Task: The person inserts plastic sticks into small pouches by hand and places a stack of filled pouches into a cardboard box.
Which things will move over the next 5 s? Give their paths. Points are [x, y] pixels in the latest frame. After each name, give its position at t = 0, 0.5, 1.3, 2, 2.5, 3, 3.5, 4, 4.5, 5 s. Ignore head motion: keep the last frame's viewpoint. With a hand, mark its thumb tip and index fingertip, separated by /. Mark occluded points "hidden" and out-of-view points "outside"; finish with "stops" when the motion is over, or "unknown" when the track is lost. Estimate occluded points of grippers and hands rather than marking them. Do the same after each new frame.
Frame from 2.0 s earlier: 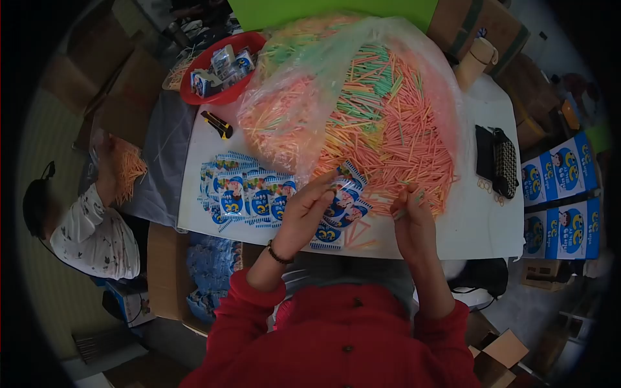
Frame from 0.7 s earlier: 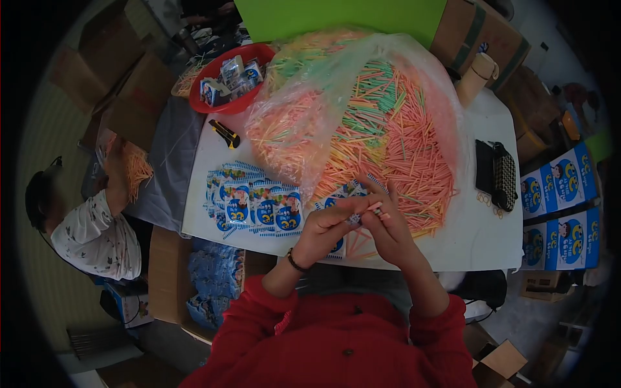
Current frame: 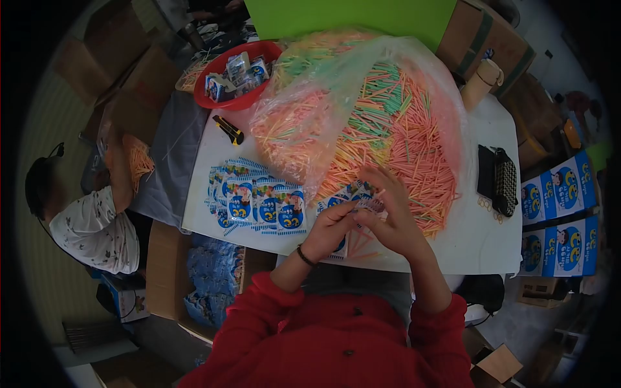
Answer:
blue printed pouch: [363, 210] [332, 201] [346, 232] [283, 204] stops
blue printed pouch: hidden [367, 199] [367, 199] [367, 199] [366, 198] [342, 204] [344, 203] [344, 204] [351, 207] [371, 221]
bunch of plastic sticks: hidden hidden hidden hidden [427, 210] [415, 213] [408, 203] [407, 201] stops
left hand: [356, 219]/[366, 206] [341, 209]/[336, 189] [357, 243]/[356, 223] [286, 201]/[277, 178] [364, 206]/[355, 193] [344, 213]/[346, 202] [339, 202]/[346, 194] [344, 203]/[348, 194] [349, 208]/[357, 207] [368, 216]/[378, 214]
right hand: [367, 204]/[361, 179] [385, 227]/[378, 222] [364, 235]/[359, 227] [438, 217]/[432, 210] [419, 231]/[417, 214] [414, 221]/[413, 207] [400, 203]/[397, 196] [415, 192]/[407, 188] [406, 199]/[399, 196] [396, 201]/[395, 194]

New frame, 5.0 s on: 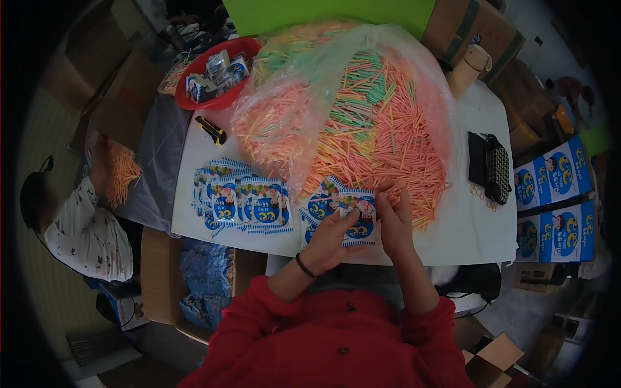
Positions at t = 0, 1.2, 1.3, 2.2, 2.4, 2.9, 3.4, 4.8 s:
blue printed pouch: [356, 215] [352, 192] [344, 192] [350, 210] [352, 205] [357, 203] [352, 222] [263, 204]
bunch of plastic sticks: [390, 190] [383, 202] [379, 200] [374, 198] [367, 196] hidden hidden hidden
left hand: [354, 211]/[364, 207] [352, 196]/[357, 187] [342, 199]/[348, 193] [354, 219]/[361, 200] [357, 216]/[365, 194] [361, 213]/[367, 189] [359, 237]/[365, 220] [323, 201]/[322, 197]
right hand: [381, 194]/[380, 186] [379, 207]/[379, 202] [375, 210]/[374, 203] [362, 207]/[356, 199] [363, 200]/[353, 191] [405, 169]/[381, 154] [355, 206]/[354, 169] [365, 210]/[357, 198]

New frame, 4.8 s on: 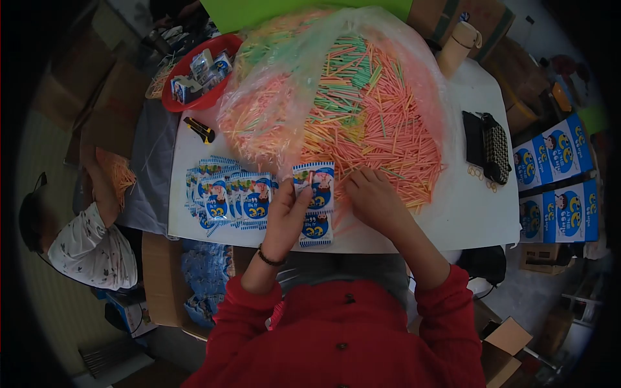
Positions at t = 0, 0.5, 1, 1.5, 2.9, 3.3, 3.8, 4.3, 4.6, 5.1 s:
blue printed pouch: [314, 186] [311, 182] [293, 177] [301, 185] [338, 198] [336, 196] [330, 194] [322, 194] [344, 203] [336, 200]
bunch of plastic sticks: [355, 182] [369, 195] [380, 181] [377, 193] [382, 181] [360, 180] [369, 174] [363, 190] [382, 184] [364, 187]
left hand: [312, 191]/[311, 187] [309, 191]/[308, 179] [284, 174]/[292, 167] [294, 183]/[302, 174] [329, 204]/[336, 192] [333, 205]/[340, 192] [325, 194]/[335, 190] [316, 197]/[323, 189] [335, 210]/[340, 198] [332, 205]/[338, 194]
right hand: [358, 197]/[349, 185] [362, 204]/[358, 192] [390, 165]/[384, 165] [380, 208]/[382, 194] [394, 167]/[378, 171] [374, 165]/[359, 170] [376, 161]/[364, 165] [360, 193]/[358, 185] [395, 167]/[379, 175] [361, 187]/[355, 189]

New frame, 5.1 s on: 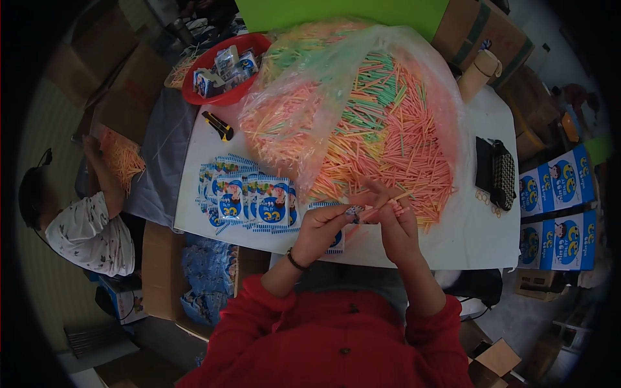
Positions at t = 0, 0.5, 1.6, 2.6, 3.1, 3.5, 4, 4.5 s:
blue printed pouch: [353, 212] [354, 212] [276, 198] stops
blue printed pouch: [333, 235] [333, 235] [333, 235] [333, 235] [333, 235] [333, 235] [331, 222] [350, 216]
bunch of plastic sticks: hidden hidden hidden hidden [425, 176] [389, 213] [398, 200] [407, 203]
left hand: [349, 217]/[355, 207] [350, 217]/[358, 205] [287, 206]/[275, 187] [338, 221]/[341, 210] [327, 228]/[301, 220] [327, 225]/[308, 217] [320, 215]/[315, 207] [342, 209]/[347, 210]
right hand: [384, 204]/[377, 205] [376, 205]/[367, 206] [369, 229]/[362, 223] [417, 209]/[416, 193] [425, 190]/[421, 178] [379, 209]/[382, 196] [386, 203]/[387, 195] [411, 192]/[403, 191]

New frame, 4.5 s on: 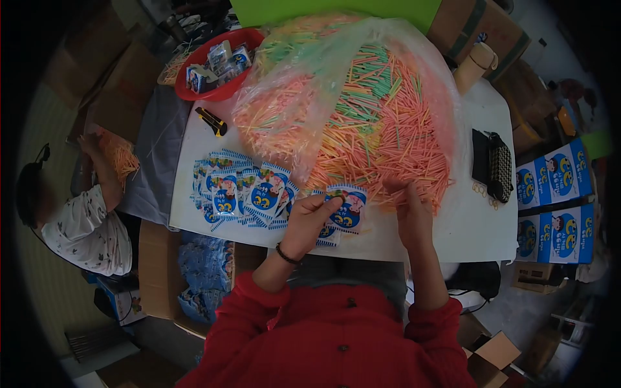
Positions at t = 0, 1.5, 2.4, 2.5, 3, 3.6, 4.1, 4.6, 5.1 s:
blue printed pouch: [344, 208] [353, 205] [269, 186] [266, 189] [283, 197] stops
blue printed pouch: hidden hidden [350, 208] [350, 208] [350, 208] [347, 191] [340, 191] [360, 203] [345, 194]
bunch of plastic sticks: [404, 195] [385, 195] hidden hidden hidden hidden hidden hidden hidden
bunch of plastic sticks: hidden hidden hidden hidden [422, 185] [424, 183] [373, 203] [393, 194] [391, 196]
left hand: [337, 201]/[343, 202] [348, 212]/[356, 201] [285, 203]/[269, 174] [273, 200]/[255, 170] [328, 207]/[319, 186] [351, 191]/[346, 187] [339, 186]/[345, 180] [350, 193]/[365, 180] [336, 188]/[349, 184]
right hand: [407, 184]/[399, 182] [375, 190]/[367, 189] [397, 200]/[398, 184] [407, 195]/[407, 183] [414, 208]/[413, 184] [416, 191]/[416, 179] [376, 203]/[374, 191] [400, 179]/[390, 179] [389, 195]/[391, 182]

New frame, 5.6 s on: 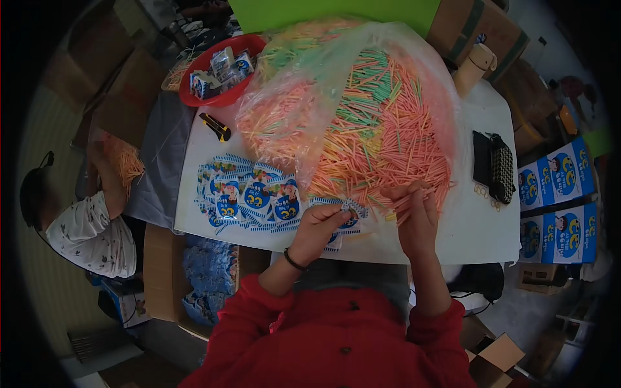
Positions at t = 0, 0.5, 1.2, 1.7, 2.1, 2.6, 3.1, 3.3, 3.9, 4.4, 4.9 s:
blue printed pouch: [349, 215] [353, 221] [358, 217] [357, 222] [342, 219] [283, 184] [276, 190] stops
blue printed pouch: [326, 213] [326, 213] [326, 213] [326, 213] [326, 213] [326, 213] [326, 213] [326, 213] [326, 213] [343, 215] [364, 220]
bunch of plastic sticks: [408, 197] [383, 203] [400, 195] [376, 212] hidden hidden hidden hidden hidden hidden hidden
bunch of plastic sticks: hidden hidden hidden hidden hidden [440, 197] [438, 202] [437, 195] [414, 199] [408, 198] [399, 203]
left hand: [345, 216]/[353, 211] [352, 222]/[360, 213] [351, 219]/[359, 217] [353, 221]/[365, 210] [348, 228]/[354, 204] [304, 205]/[287, 190] [323, 222]/[307, 218] [321, 220]/[311, 217] [307, 206]/[312, 183] [339, 215]/[346, 211] [357, 229]/[368, 217]
right hand: [416, 188]/[406, 190] [380, 203]/[373, 204] [406, 186]/[401, 179] [367, 216]/[364, 211] [399, 212]/[399, 175] [433, 219]/[432, 198] [433, 204]/[432, 192] [428, 194]/[428, 184] [425, 184]/[418, 179] [401, 200]/[396, 195] [392, 204]/[383, 204]

